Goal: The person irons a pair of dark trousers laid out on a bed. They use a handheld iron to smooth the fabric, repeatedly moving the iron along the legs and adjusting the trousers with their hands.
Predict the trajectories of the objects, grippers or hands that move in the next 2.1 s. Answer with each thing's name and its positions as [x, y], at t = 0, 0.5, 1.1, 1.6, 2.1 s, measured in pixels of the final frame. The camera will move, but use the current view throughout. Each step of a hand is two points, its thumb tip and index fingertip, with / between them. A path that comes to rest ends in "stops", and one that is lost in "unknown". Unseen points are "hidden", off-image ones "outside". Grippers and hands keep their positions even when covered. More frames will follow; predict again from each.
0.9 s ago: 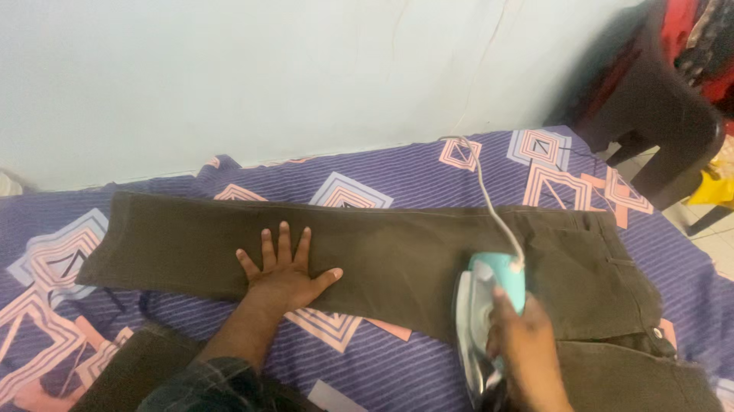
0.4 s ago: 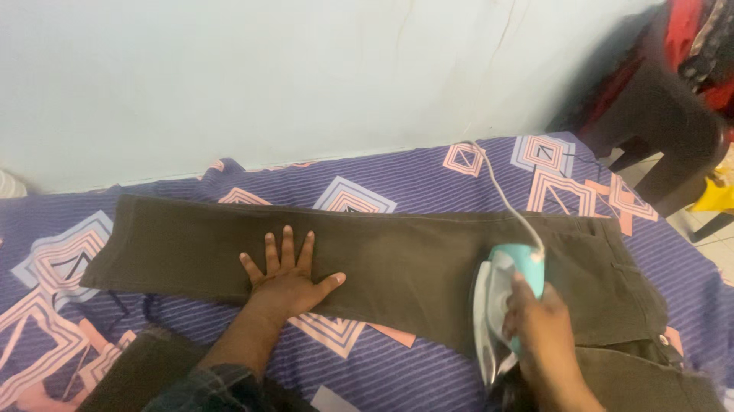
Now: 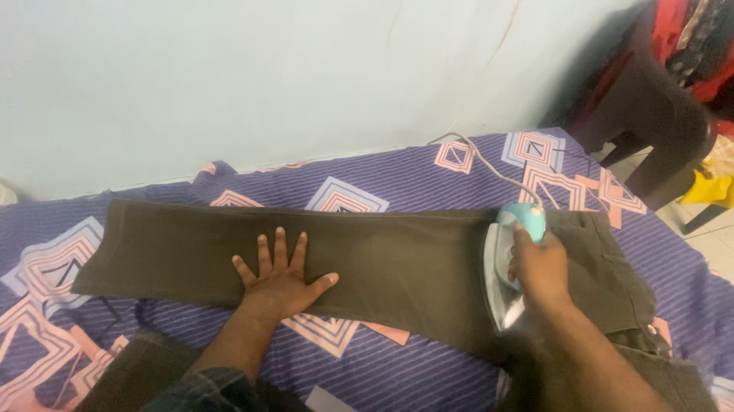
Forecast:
teal and white clothes iron: [512, 261] [476, 261] [440, 282] [420, 286] [404, 260]
right hand: [518, 229]/[516, 247] [482, 228]/[480, 242] [443, 253]/[443, 263] [420, 254]/[420, 266] [405, 227]/[403, 237]

